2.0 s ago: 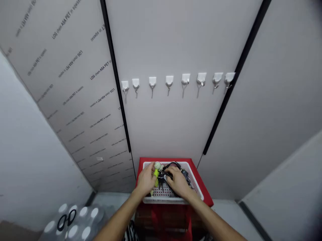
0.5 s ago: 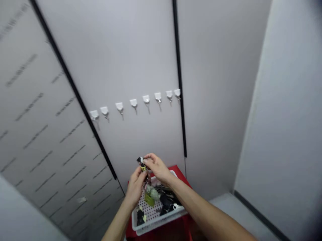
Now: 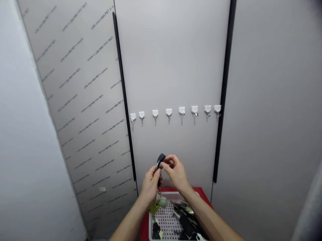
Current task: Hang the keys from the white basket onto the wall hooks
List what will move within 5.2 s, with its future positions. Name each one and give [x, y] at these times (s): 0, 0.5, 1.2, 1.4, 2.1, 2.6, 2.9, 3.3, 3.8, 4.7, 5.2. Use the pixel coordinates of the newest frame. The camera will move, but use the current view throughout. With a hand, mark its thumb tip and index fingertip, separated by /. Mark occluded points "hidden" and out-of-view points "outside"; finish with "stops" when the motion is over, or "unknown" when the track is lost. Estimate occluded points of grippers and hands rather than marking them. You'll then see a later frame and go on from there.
keychain with green charms and black strap: [159, 189] [151, 189] [137, 167] [131, 156] [135, 151] stops
left hand: [161, 168]/[164, 169] [151, 164]/[152, 168] [130, 140]/[132, 142] [125, 128]/[127, 131] [139, 163]/[138, 156] [171, 226]/[172, 204] [170, 219]/[173, 213] [167, 202]/[169, 210] [177, 223]/[176, 213] [164, 201]/[165, 198] [161, 210]/[166, 205]
right hand: [161, 164]/[162, 162] [146, 154]/[148, 152] [129, 132]/[134, 131] [127, 121]/[131, 121] [153, 161]/[152, 161] [179, 213]/[175, 209] [182, 206]/[177, 201] [192, 211]/[187, 202] [197, 224]/[192, 218] [194, 220]/[188, 214] [196, 226]/[186, 215]

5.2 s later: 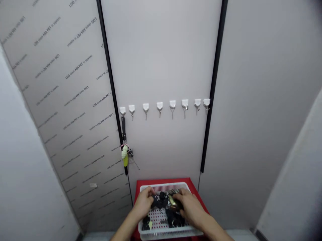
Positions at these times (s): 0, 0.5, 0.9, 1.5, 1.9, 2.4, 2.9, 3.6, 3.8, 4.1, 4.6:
black key fob with leather strap: hidden hidden hidden hidden [167, 210] [165, 172] [146, 143] [130, 138] [129, 141] [132, 137] [136, 140]
left hand: [151, 202]/[156, 196] [170, 227]/[175, 222] [163, 185]/[161, 187] [152, 211]/[159, 207] [168, 199]/[172, 195] [165, 160]/[168, 164] [148, 129]/[150, 132] [133, 126]/[135, 128] [134, 129]/[136, 129] [136, 147]/[134, 140] [163, 206]/[165, 198]
right hand: [183, 213]/[174, 204] [178, 210]/[176, 212] [178, 216]/[173, 211] [169, 210]/[170, 209] [171, 194]/[170, 193] [165, 151]/[163, 148] [144, 119]/[143, 117] [130, 117]/[131, 115] [131, 119]/[131, 117] [146, 140]/[145, 137] [178, 200]/[173, 197]

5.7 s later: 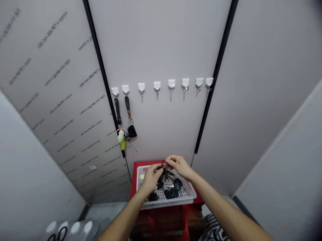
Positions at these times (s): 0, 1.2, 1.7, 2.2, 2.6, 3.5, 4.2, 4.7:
bunch of brass keys on rings: [166, 172] [144, 111] stops
keys on a silver clip: hidden hidden [175, 187] [175, 187] [174, 182] [162, 175] [162, 136] [159, 112]
left hand: [161, 171]/[163, 166] [136, 97]/[138, 97] [153, 180]/[155, 176] [156, 187]/[156, 183] [156, 188]/[156, 184] [157, 173]/[158, 170] [157, 127]/[158, 124] [157, 116]/[159, 111]
right hand: [165, 161]/[166, 165] [145, 97]/[142, 97] [171, 180]/[169, 177] [177, 176]/[174, 173] [180, 186]/[179, 183] [169, 168]/[170, 172] [161, 128]/[157, 129] [158, 101]/[157, 103]

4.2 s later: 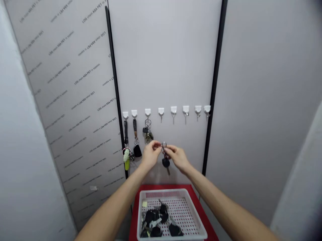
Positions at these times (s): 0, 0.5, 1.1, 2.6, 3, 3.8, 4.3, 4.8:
keys on a silver clip: [166, 159] [163, 135] stops
bunch of black-headed keys: hidden hidden [162, 213] [167, 180] [178, 126] [174, 126] stops
bunch of black-headed keys: hidden hidden hidden [164, 209] [164, 209] [164, 209] [162, 211] [166, 200]
left hand: [161, 149]/[162, 146] [162, 139]/[163, 134] [153, 219]/[156, 212] [168, 170]/[171, 172] [175, 121]/[175, 120] [156, 189]/[158, 185] [161, 221]/[160, 208] [159, 197]/[162, 199]
right hand: [165, 150]/[162, 151] [163, 124]/[162, 126] [169, 221]/[165, 213] [172, 175]/[168, 175] [178, 117]/[177, 123] [174, 185]/[171, 184] [169, 215]/[161, 206] [170, 200]/[168, 202]

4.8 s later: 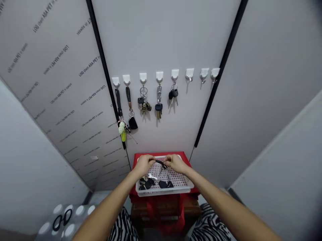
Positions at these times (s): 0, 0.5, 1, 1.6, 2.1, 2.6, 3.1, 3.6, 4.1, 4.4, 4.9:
bunch of black-headed keys: [162, 163] [174, 139] [190, 90] [187, 92] stops
bunch of black-headed keys: [166, 184] [166, 184] [166, 184] [166, 184] [160, 184] [174, 164] [200, 107] [204, 87] [200, 92] stops
bunch of black and silver keys: [150, 181] [150, 181] [150, 181] [150, 181] [151, 183] [154, 170] [166, 179] [166, 179] [169, 182] [167, 183] [179, 158]
left hand: [155, 161]/[158, 163] [162, 143]/[166, 142] [188, 104]/[191, 91] [175, 132]/[178, 124] [153, 184]/[155, 179] [156, 168]/[157, 167] [163, 168]/[166, 167] [158, 178]/[163, 170] [162, 176]/[166, 177] [161, 175]/[164, 177] [175, 150]/[177, 151]
right hand: [165, 164]/[163, 165] [179, 135]/[179, 137] [196, 82]/[198, 83] [194, 95]/[192, 93] [167, 185]/[164, 183] [173, 159]/[172, 161] [202, 100]/[202, 102] [209, 80]/[210, 80] [207, 87]/[204, 88] [194, 127]/[190, 126] [178, 150]/[175, 152]

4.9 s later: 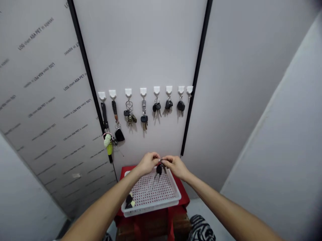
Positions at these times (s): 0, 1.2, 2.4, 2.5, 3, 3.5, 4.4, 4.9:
keychain with green charms and black strap: [107, 137] [107, 137] [107, 137] [107, 137] [101, 133] [74, 95] [155, 187] [155, 187]
black key fob with leather strap: [118, 125] [118, 125] [118, 125] [118, 125] [109, 119] [90, 79] [155, 180] [155, 180]
bunch of brass keys on rings: [130, 115] [130, 115] [130, 115] [130, 115] [131, 108] [120, 116] [167, 181] [167, 181]
keys on a silver clip: [144, 118] [144, 118] [144, 118] [144, 118] [144, 118] [144, 118] [144, 117] [140, 100]
bunch of black-headed keys: [156, 108] [156, 108] [156, 108] [156, 108] [156, 108] [156, 108] [155, 108] [147, 99]
bunch of black and silver keys: [159, 169] [188, 106] stops
left hand: [159, 161]/[161, 162] [150, 154]/[151, 151] [112, 122]/[95, 109] [108, 122]/[90, 114] [100, 111]/[100, 107] [88, 70]/[89, 67] [146, 119]/[141, 115] [142, 100]/[143, 99]
right hand: [162, 161]/[159, 163] [192, 110]/[191, 112] [136, 120]/[141, 107] [132, 119]/[135, 110] [130, 96]/[128, 97] [119, 107]/[119, 109] [155, 109]/[156, 108] [149, 99]/[147, 104]

